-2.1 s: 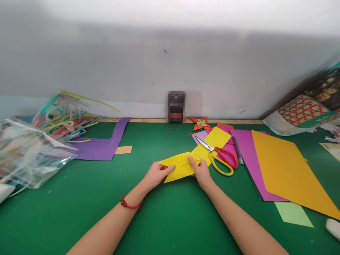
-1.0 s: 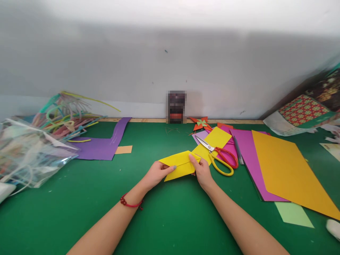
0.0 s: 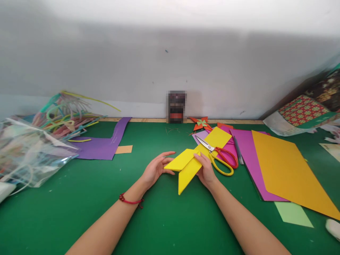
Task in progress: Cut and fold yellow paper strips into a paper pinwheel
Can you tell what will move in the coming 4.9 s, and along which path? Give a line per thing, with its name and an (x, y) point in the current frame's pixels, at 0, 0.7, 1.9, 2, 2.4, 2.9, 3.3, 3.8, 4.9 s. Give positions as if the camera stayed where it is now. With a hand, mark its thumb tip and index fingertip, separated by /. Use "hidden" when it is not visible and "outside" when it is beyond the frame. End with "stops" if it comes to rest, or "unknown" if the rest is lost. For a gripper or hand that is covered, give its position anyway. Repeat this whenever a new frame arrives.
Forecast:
folded yellow paper piece: (185, 166) (179, 171) (179, 156) (177, 154) (177, 156) (182, 168) (180, 174) (177, 166) (181, 164)
left hand: (167, 157)/(174, 154) (171, 157)/(170, 158) (169, 156)/(161, 153) (167, 154)/(159, 152) (168, 155)/(161, 154) (174, 165)/(172, 161) (175, 168)/(173, 173) (178, 164)/(180, 168) (179, 167)/(183, 170)
right hand: (193, 154)/(192, 156) (191, 156)/(180, 156) (189, 157)/(194, 154) (199, 151)/(204, 148) (190, 164)/(178, 164) (187, 171)/(181, 172) (185, 175)/(179, 178) (181, 172)/(182, 171) (182, 161)/(191, 166)

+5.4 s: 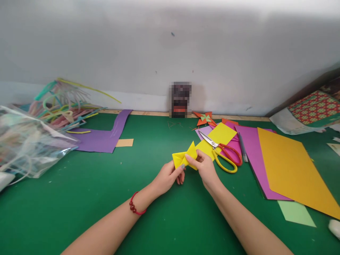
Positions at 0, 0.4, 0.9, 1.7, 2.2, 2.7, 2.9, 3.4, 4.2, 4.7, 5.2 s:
folded yellow paper piece: (185, 157) (185, 158) (185, 158) (184, 161) (184, 163) (184, 163) (184, 163) (183, 163) (184, 164) (187, 170) (190, 173)
left hand: (186, 165)/(184, 171) (184, 163)/(185, 169) (184, 165)/(185, 179) (187, 169)/(184, 175) (185, 168)/(182, 179) (185, 166)/(182, 177) (185, 166)/(182, 176) (181, 159)/(181, 177) (185, 165)/(183, 177) (186, 168)/(183, 180) (185, 169)/(185, 181)
right hand: (185, 155)/(191, 159) (185, 157)/(190, 158) (184, 158)/(189, 159) (184, 160)/(185, 157) (185, 158)/(189, 167) (186, 156)/(191, 158) (186, 155)/(192, 159) (186, 156)/(192, 159) (186, 156)/(193, 160) (185, 160)/(191, 162) (185, 165)/(189, 174)

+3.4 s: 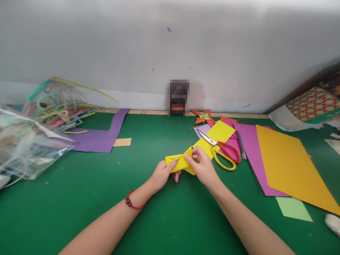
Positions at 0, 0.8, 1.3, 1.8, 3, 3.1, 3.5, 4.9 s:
folded yellow paper piece: (181, 161) (182, 163) (186, 168) stops
left hand: (179, 158)/(180, 176) (183, 164)/(182, 175) (184, 167)/(182, 179) (184, 167)/(184, 179) (185, 176)/(186, 180) (186, 175)/(188, 180) (187, 176)/(187, 185) (187, 174)/(178, 187)
right hand: (184, 154)/(190, 158) (184, 154)/(192, 158) (183, 159)/(189, 161) (183, 164)/(188, 172) (185, 163)/(188, 168) (185, 163)/(188, 168) (186, 163)/(189, 169) (183, 163)/(185, 170)

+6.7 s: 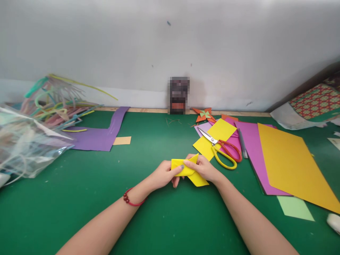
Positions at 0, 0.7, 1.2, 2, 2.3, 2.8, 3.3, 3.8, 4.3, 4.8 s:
left hand: (185, 166)/(180, 180) (187, 176)/(184, 182) (184, 163)/(184, 180) (182, 160)/(185, 180) (184, 162)/(182, 181) (189, 172)/(185, 179) (183, 162)/(187, 184) (182, 163)/(187, 176) (188, 169)/(184, 177) (187, 173)/(182, 183)
right hand: (184, 162)/(186, 168) (186, 157)/(188, 164) (188, 155)/(188, 163) (185, 156)/(186, 164) (185, 157)/(187, 165) (185, 157)/(186, 164) (185, 156)/(186, 164) (188, 153)/(189, 161) (186, 155)/(187, 163) (183, 163)/(185, 171)

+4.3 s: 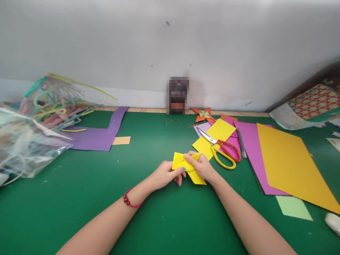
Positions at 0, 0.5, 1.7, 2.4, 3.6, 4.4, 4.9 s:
left hand: (187, 168)/(183, 177) (186, 173)/(181, 183) (185, 172)/(183, 181) (185, 173)/(177, 183) (187, 174)/(181, 183) stops
right hand: (185, 155)/(186, 163) (182, 163)/(184, 171) (180, 181)/(179, 180) (179, 180)/(175, 183) (183, 159)/(189, 168) stops

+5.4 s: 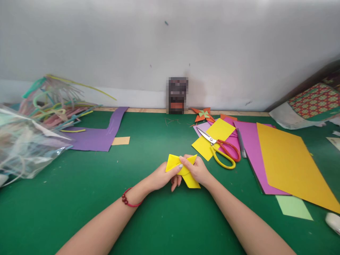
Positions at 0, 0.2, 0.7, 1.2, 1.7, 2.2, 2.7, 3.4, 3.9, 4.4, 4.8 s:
left hand: (182, 166)/(179, 184) (183, 166)/(179, 184) (186, 171)/(180, 185) (179, 163)/(180, 184) (177, 160)/(181, 183) (181, 161)/(181, 181) (183, 167)/(180, 182) (182, 171)/(175, 184) (182, 172)/(177, 182) (185, 176)/(183, 187) (183, 170)/(176, 185)
right hand: (180, 158)/(185, 169) (180, 158)/(186, 169) (181, 156)/(186, 167) (182, 155)/(187, 166) (182, 156)/(187, 166) (181, 156)/(187, 166) (183, 157)/(188, 167) (180, 163)/(188, 171) (179, 179)/(170, 179) (180, 177)/(179, 182) (179, 178)/(175, 181)

